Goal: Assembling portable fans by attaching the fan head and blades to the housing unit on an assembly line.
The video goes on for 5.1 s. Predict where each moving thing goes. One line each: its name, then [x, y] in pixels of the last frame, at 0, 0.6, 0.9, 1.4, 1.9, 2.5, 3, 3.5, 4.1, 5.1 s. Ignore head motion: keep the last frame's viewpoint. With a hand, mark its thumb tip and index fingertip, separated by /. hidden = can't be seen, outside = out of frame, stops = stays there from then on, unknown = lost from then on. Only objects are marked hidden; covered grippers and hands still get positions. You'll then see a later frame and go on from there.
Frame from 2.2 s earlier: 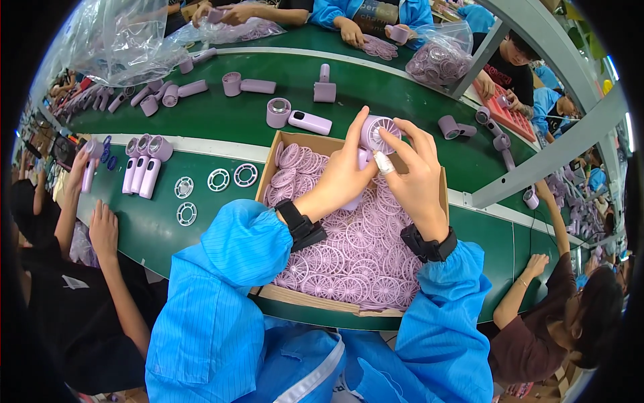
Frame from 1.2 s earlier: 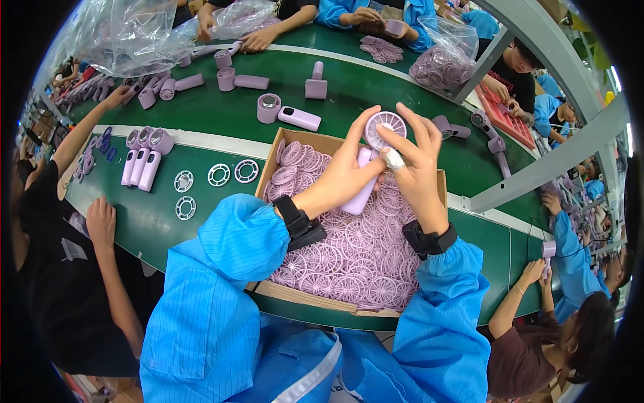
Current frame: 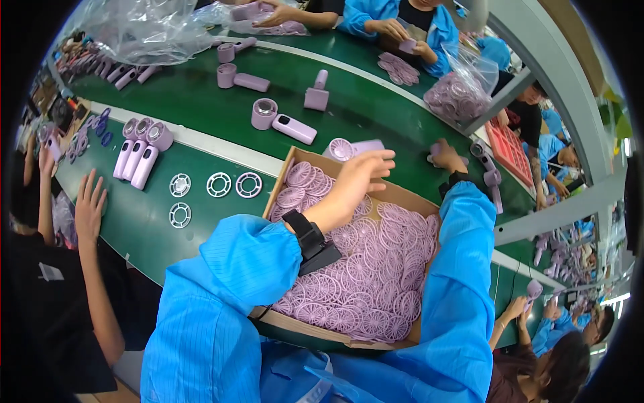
lilac handheld fan: [437, 153] [366, 150] [360, 158] [381, 172] [380, 164] [384, 170] [384, 172] [378, 182] [375, 185] [369, 187]
round lilac fan grille: hidden hidden [349, 206] [398, 178] [402, 168] [409, 168] [411, 171] [393, 175] [386, 172] [376, 159]
left hand: [379, 157]/[389, 151] [382, 162]/[377, 148] [373, 156]/[359, 137] [394, 173]/[368, 116] [395, 176]/[365, 111] [399, 186]/[368, 114] [401, 185]/[369, 116] [378, 190]/[371, 133] [373, 192]/[369, 135] [377, 190]/[381, 141]
right hand: [430, 155]/[438, 136] [380, 196]/[383, 167] [351, 220]/[347, 206] [404, 177]/[410, 155] [392, 190]/[403, 163] [394, 189]/[413, 165] [399, 187]/[417, 158] [387, 197]/[398, 167] [383, 196]/[392, 169] [396, 187]/[408, 158]

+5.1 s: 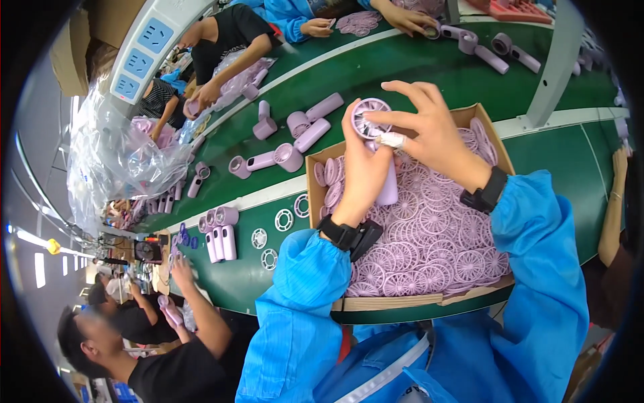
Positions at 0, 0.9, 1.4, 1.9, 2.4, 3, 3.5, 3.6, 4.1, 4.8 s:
lilac handheld fan: [377, 146] [392, 146] [293, 124] stops
lilac handheld fan: [443, 31] [443, 31] [453, 54] [448, 44] [353, 115] [352, 129] [354, 124] [365, 123] [352, 126] [374, 133]
round lilac fan grille: [371, 118] [391, 117] [275, 127] stops
round lilac fan grille: hidden hidden hidden hidden hidden [423, 120] [408, 113] [412, 111] [395, 110] [396, 105]
left hand: [389, 142]/[359, 102] [386, 122]/[378, 102] [376, 121]/[377, 108] [390, 117]/[395, 112] [372, 104]/[364, 98] [369, 110]/[327, 99] [393, 120]/[331, 86] [401, 121]/[340, 85] [387, 123]/[320, 92] [391, 122]/[338, 91]
right hand: [397, 128]/[375, 100] [403, 113]/[386, 100] [448, 41]/[445, 43] [459, 49]/[459, 54] [409, 183]/[384, 162] [417, 132]/[402, 110] [407, 102]/[401, 92] [413, 97]/[409, 87] [405, 110]/[394, 96] [402, 121]/[391, 98]

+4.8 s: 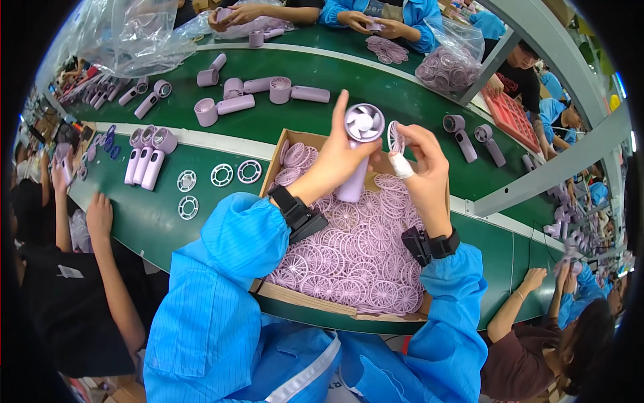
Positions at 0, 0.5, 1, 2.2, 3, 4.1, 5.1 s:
lilac handheld fan: [359, 146] [371, 157] [375, 161] [377, 134] [306, 110] stops
lilac handheld fan: [489, 144] [489, 144] [489, 144] [489, 144] [470, 131] [320, 113] [323, 124]
round lilac fan grille: [394, 138] [381, 142] [378, 140] [337, 106] [326, 108] stops
left hand: [377, 146]/[351, 93] [380, 159]/[368, 104] [387, 162]/[375, 114] [379, 126]/[364, 100] [388, 146]/[396, 145] [363, 111]/[348, 99] [363, 118]/[331, 83]
right hand: [393, 153]/[393, 130] [382, 160]/[390, 134] [383, 161]/[390, 136] [388, 155]/[378, 147] [491, 144]/[501, 150] [372, 200]/[360, 179] [384, 165]/[384, 154]

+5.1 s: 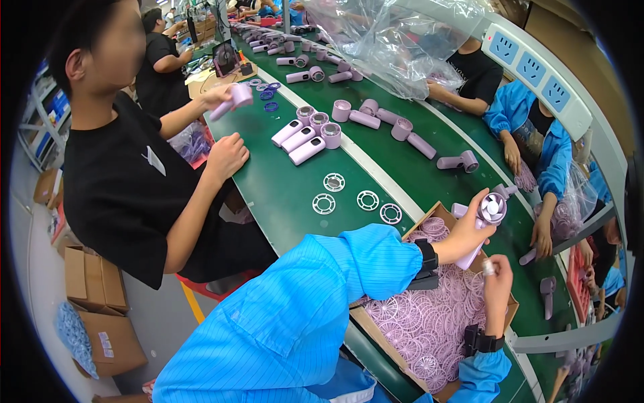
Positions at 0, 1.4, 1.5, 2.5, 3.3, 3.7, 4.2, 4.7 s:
lilac handheld fan: [482, 226] [480, 222] [482, 220] [491, 258] [486, 259] [500, 256] [497, 272] [498, 282]
round lilac fan grille: [489, 267] [492, 246] [494, 243] [498, 251] [504, 251] [511, 251] [503, 273] [496, 282]
left hand: [494, 230]/[485, 189] [499, 242]/[494, 193] [495, 237]/[488, 189] [482, 259]/[496, 224] [490, 261]/[502, 228] [506, 256]/[517, 233] [493, 285]/[511, 264] [492, 297]/[511, 266]
right hand: [481, 269]/[485, 261] [491, 258]/[505, 240] [485, 253]/[499, 236] [487, 267]/[503, 251] [502, 263]/[511, 246] [515, 257]/[521, 240] [524, 267]/[514, 257] [512, 271]/[501, 270]

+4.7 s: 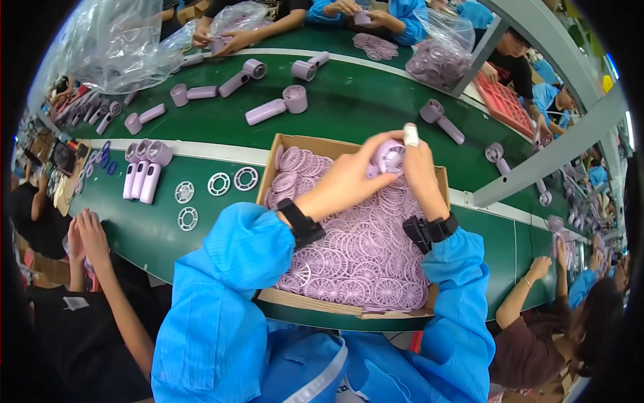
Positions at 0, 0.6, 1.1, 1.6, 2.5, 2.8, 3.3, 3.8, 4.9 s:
lilac handheld fan: [387, 161] [384, 113] [309, 108] stops
lilac handheld fan: [441, 120] [441, 120] [432, 119] [377, 109] [356, 134] [357, 131] [353, 131] [362, 131] [369, 138]
round lilac fan grille: [393, 158] [386, 140] [379, 126] stops
round lilac fan grille: hidden hidden hidden hidden hidden hidden [369, 206] [389, 138] [394, 138]
left hand: [397, 179]/[394, 133] [379, 155]/[377, 122] [389, 178]/[394, 172] [374, 127]/[370, 122] [365, 129]/[338, 94] [370, 130]/[340, 93] [367, 130]/[337, 95] [387, 144]/[351, 89] [380, 139]/[354, 89]
right hand: [407, 135]/[395, 141] [378, 115]/[384, 94] [439, 135]/[442, 117] [414, 132]/[395, 123] [386, 163]/[376, 162] [383, 210]/[367, 189] [375, 209]/[365, 193] [389, 145]/[388, 129] [401, 153]/[391, 130]

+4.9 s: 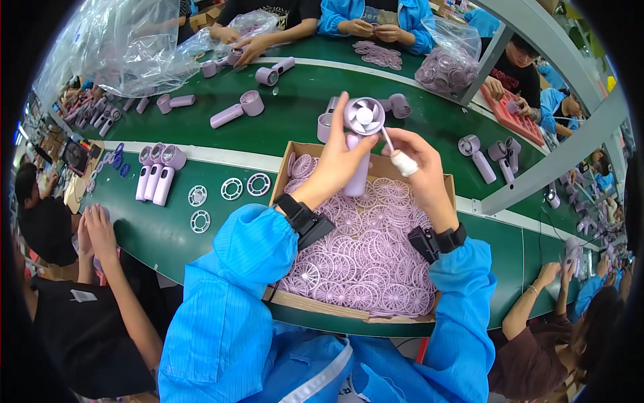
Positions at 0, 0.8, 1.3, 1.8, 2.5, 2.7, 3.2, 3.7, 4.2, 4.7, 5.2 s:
lilac handheld fan: [360, 141] [369, 159] [370, 160] [387, 156] [399, 151] [394, 153] [398, 155] [388, 156] [394, 153] [373, 159] [370, 163]
round lilac fan grille: [387, 140] [385, 138] [382, 140] [397, 136] [406, 140] [405, 139] [406, 147] [396, 137] [403, 139] [384, 142] [383, 150]
left hand: [375, 142]/[347, 93] [382, 160]/[369, 112] [384, 155]/[378, 113] [390, 142]/[390, 116] [390, 137]/[394, 117] [391, 140]/[395, 120] [398, 158]/[387, 122] [381, 138]/[377, 119] [384, 144]/[383, 113] [392, 164]/[377, 123] [390, 170]/[376, 134]
right hand: [394, 155]/[385, 132] [389, 162]/[388, 135] [397, 144]/[397, 118] [399, 141]/[402, 118] [410, 139]/[411, 117] [399, 141]/[403, 117] [396, 153]/[404, 127] [393, 148]/[395, 127] [395, 151]/[397, 129] [404, 141]/[389, 133] [392, 147]/[383, 136]

